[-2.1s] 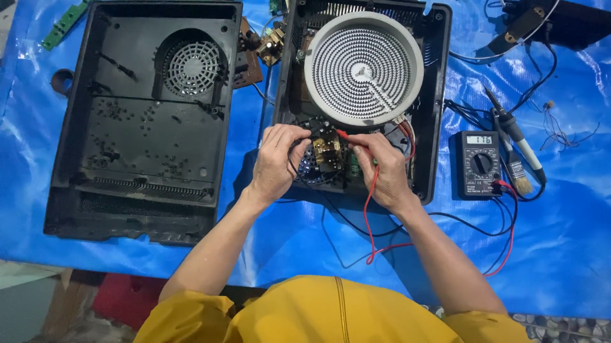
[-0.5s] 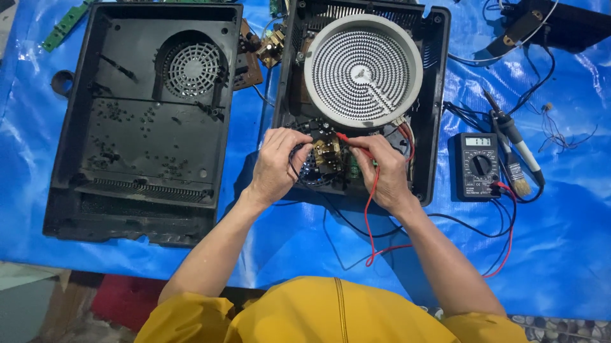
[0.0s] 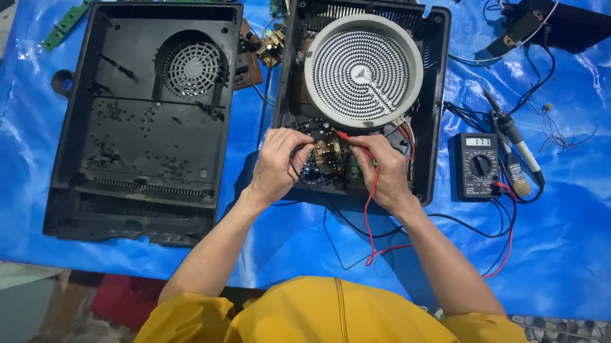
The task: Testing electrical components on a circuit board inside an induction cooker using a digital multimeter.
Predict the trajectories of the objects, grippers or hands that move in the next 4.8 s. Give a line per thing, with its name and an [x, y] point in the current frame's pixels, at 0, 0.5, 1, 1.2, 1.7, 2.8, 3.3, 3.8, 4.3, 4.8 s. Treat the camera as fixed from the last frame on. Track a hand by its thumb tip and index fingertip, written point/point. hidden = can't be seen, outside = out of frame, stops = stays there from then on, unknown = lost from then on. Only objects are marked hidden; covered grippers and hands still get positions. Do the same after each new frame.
right hand: [356, 144]/[348, 137] [354, 150]/[348, 145] stops

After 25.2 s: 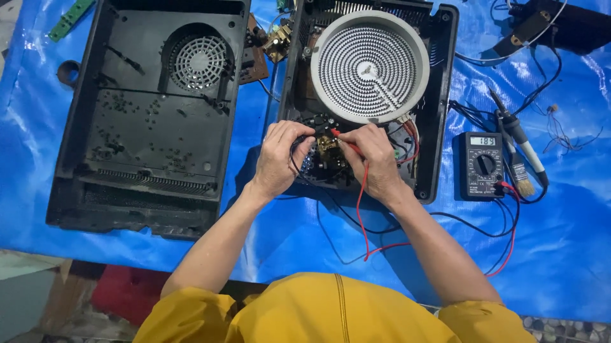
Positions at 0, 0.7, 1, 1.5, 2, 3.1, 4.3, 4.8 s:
right hand: [339, 141]/[338, 136] [346, 139]/[345, 140] stops

